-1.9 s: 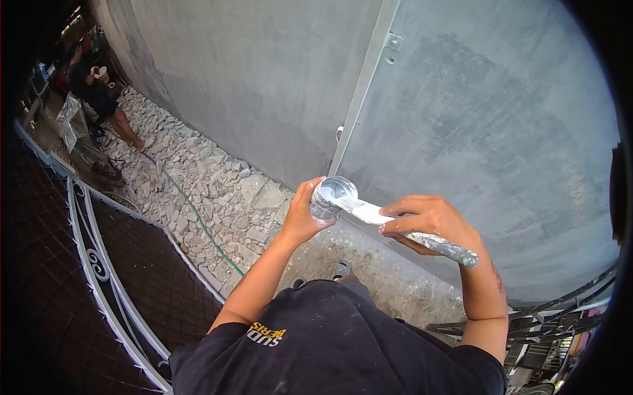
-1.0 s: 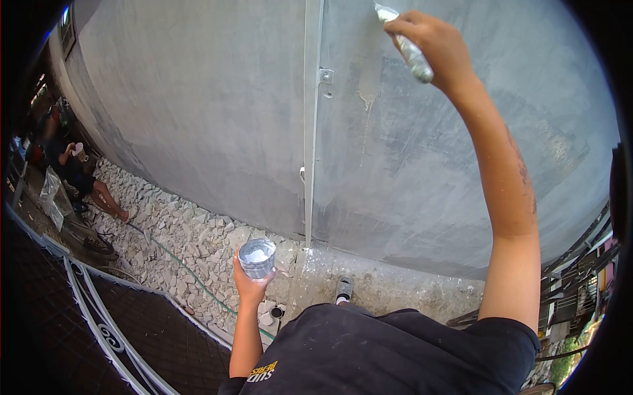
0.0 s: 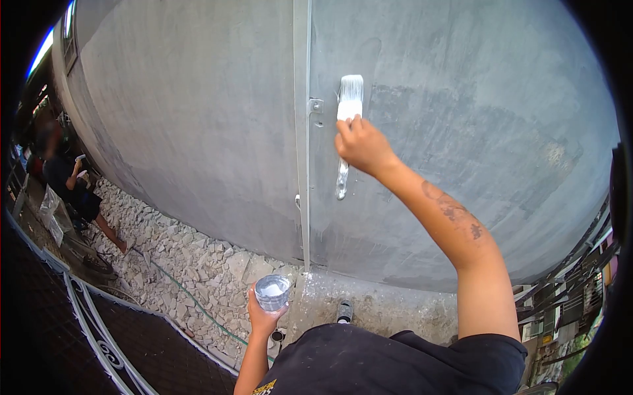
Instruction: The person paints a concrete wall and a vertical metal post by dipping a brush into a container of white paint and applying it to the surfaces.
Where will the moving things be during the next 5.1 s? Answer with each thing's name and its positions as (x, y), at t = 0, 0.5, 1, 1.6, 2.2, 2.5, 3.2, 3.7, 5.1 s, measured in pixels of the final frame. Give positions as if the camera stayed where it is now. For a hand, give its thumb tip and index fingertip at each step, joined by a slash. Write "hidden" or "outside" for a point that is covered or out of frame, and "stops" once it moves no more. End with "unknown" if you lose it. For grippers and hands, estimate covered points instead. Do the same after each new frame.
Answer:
paint-stained white paintbrush: (346, 136) (372, 158) (362, 190) (369, 195) (329, 228) (316, 210) (322, 224) (319, 224) (349, 241)
clear plastic cup of paint: (272, 293) (270, 295) (276, 297) (267, 299) (270, 305) (265, 307) (265, 315) (265, 317) (271, 313)
left hand: (287, 306)/(260, 285) (288, 308)/(257, 287) (295, 310)/(267, 287) (286, 311)/(259, 291) (288, 315)/(262, 297) (284, 317)/(255, 301) (282, 322)/(255, 308) (281, 327)/(255, 312) (291, 324)/(265, 305)
right hand: (349, 141)/(352, 139) (378, 157)/(369, 154) (361, 197)/(366, 192) (367, 199)/(364, 196) (332, 232)/(326, 230) (322, 215)/(313, 211) (319, 232)/(323, 229) (321, 224)/(319, 222) (349, 246)/(348, 245)

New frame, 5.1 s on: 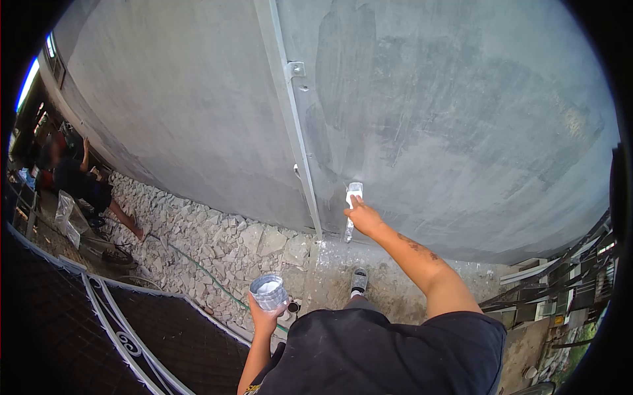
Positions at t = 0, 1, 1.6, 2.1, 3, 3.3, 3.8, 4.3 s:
paint-stained white paintbrush: (352, 211) (380, 185) (408, 127) (399, 189) (402, 157) (395, 221) (404, 241) (413, 218)
clear plastic cup of paint: (268, 292) (247, 290) (237, 285) (232, 285) (263, 293) (267, 302) (250, 283) (250, 261)
left hand: (288, 304)/(262, 284) (268, 300)/(238, 283) (260, 297)/(229, 277) (255, 295)/(222, 276) (285, 303)/(251, 285) (288, 309)/(254, 293) (274, 291)/(238, 277) (273, 274)/(237, 255)
right hand: (352, 217)/(351, 216) (383, 193)/(377, 191) (408, 134)/(410, 133) (401, 189)/(398, 189) (398, 165)/(393, 161) (387, 225)/(384, 222) (401, 237)/(397, 235) (407, 221)/(403, 212)

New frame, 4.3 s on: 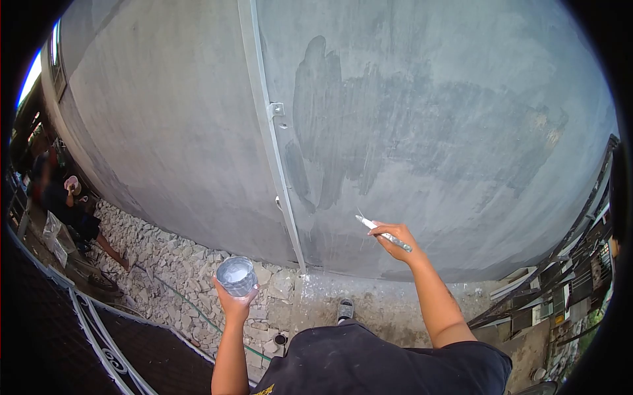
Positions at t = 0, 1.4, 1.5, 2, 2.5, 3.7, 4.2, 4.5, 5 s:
paint-stained white paintbrush: (383, 233) (396, 226) (396, 229) (349, 249) (323, 264) (364, 251) (427, 185) (480, 94) (391, 233)
clear plastic cup of paint: (236, 276) (231, 276) (231, 276) (253, 276) (277, 283) (296, 280) (298, 275) (305, 262) (332, 267)
left hand: (257, 288)/(224, 271) (249, 286)/(216, 269) (251, 287)/(217, 268) (268, 289)/(238, 269) (289, 294)/(269, 269) (305, 295)/(289, 266) (308, 291)/(286, 264) (319, 278)/(294, 250) (348, 280)/(321, 259)
right hand: (377, 236)/(372, 229) (388, 227)/(385, 228) (388, 231)/(385, 230) (346, 246)/(339, 241) (312, 270)/(312, 270) (356, 256)/(352, 251) (418, 188)/(415, 184) (465, 89)/(460, 85) (390, 239)/(394, 235)

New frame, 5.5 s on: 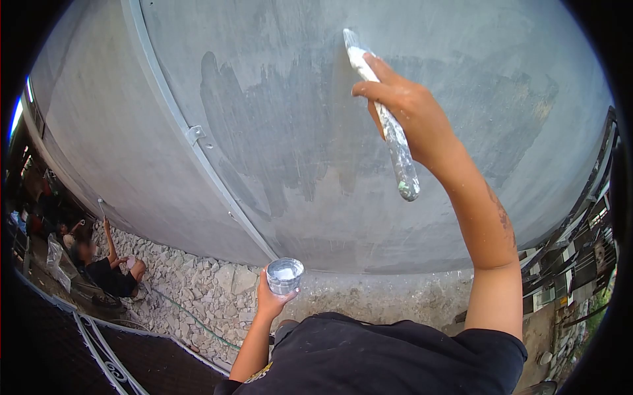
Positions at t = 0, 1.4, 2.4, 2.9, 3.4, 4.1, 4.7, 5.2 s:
paint-stained white paintbrush: (379, 104) (368, 248) (389, 240) (436, 174) (423, 215) (420, 237) (505, 120) (482, 137)
clear plastic cup of paint: (284, 276) (284, 294) (284, 291) (291, 290) (287, 291) (296, 287) (308, 279) (305, 279)
left hand: (299, 291)/(274, 267) (298, 309)/(277, 287) (298, 304)/(276, 283) (305, 304)/(284, 281) (301, 307)/(281, 285) (309, 302)/(290, 278) (322, 296)/(303, 270) (318, 297)/(299, 273)
right hand: (371, 104)/(369, 98) (370, 254)/(371, 253) (391, 243)/(388, 242) (434, 177)/(435, 178) (425, 219)/(420, 217) (427, 240)/(418, 238) (498, 125)/(496, 126) (472, 140)/(471, 139)

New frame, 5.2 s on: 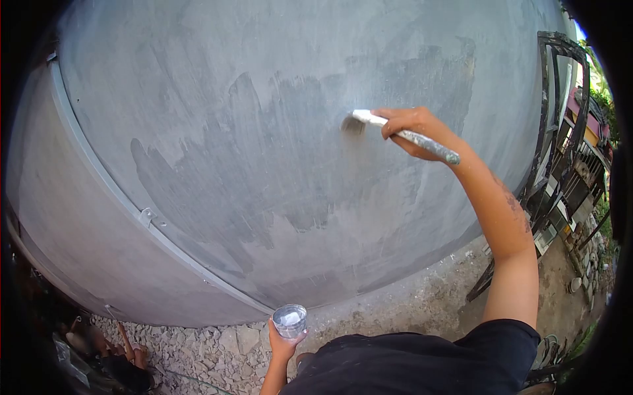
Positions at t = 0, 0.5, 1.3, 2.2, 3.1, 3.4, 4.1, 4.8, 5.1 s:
paint-stained white paintbrush: (399, 130) (366, 221) (376, 315) (310, 377) (369, 356) (399, 341) (453, 251) (454, 226) (456, 154)
clear plastic cup of paint: (290, 322) (292, 330) (279, 344) (275, 369) (311, 367) (335, 360) (390, 300) (379, 289) (369, 292)
left hand: (308, 334)/(282, 317) (311, 340)/(286, 324) (297, 355)/(269, 334) (288, 376)/(260, 358) (324, 376)/(299, 356) (347, 368)/(325, 349) (407, 307)/(381, 295) (395, 296)/(371, 285) (387, 299)/(362, 289)
right hand: (391, 138)/(388, 137) (374, 230)/(365, 231) (381, 315)/(378, 312) (303, 383)/(299, 378) (361, 357)/(358, 354) (389, 347)/(387, 343) (444, 258)/(440, 257) (448, 233)/(446, 231) (450, 158)/(445, 159)

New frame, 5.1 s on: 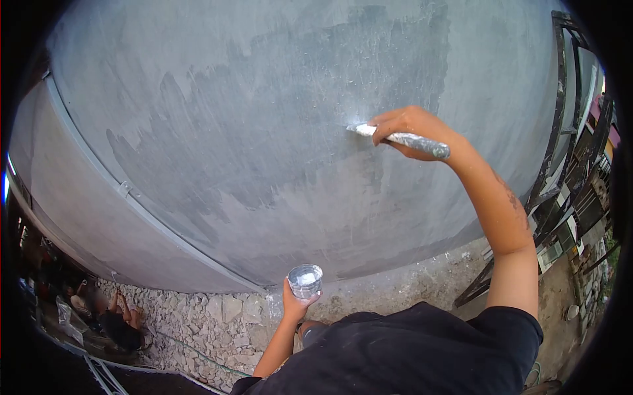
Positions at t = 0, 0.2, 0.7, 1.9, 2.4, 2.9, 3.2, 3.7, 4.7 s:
paint-stained white paintbrush: (396, 137) outside (375, 219) (353, 94) (419, 118) (400, 178) (422, 84) (430, 38) (425, 35)
clear plastic cup of paint: (305, 281) (301, 282) (308, 287) (310, 288) (306, 286) (312, 283) (308, 289) (302, 293) (300, 307)
left hand: (321, 293)/(299, 277) (318, 292)/(294, 276) (324, 298)/(302, 281) (326, 301)/(303, 284) (323, 298)/(300, 280) (330, 293)/(305, 277) (326, 301)/(302, 284) (320, 303)/(296, 286) (317, 318)/(294, 300)
right hand: (386, 143)/(377, 144) outside (377, 218)/(377, 215) (343, 96)/(333, 96) (405, 122)/(401, 119) (401, 180)/(389, 181) (403, 88)/(401, 86) (412, 37)/(407, 34) (428, 34)/(419, 33)

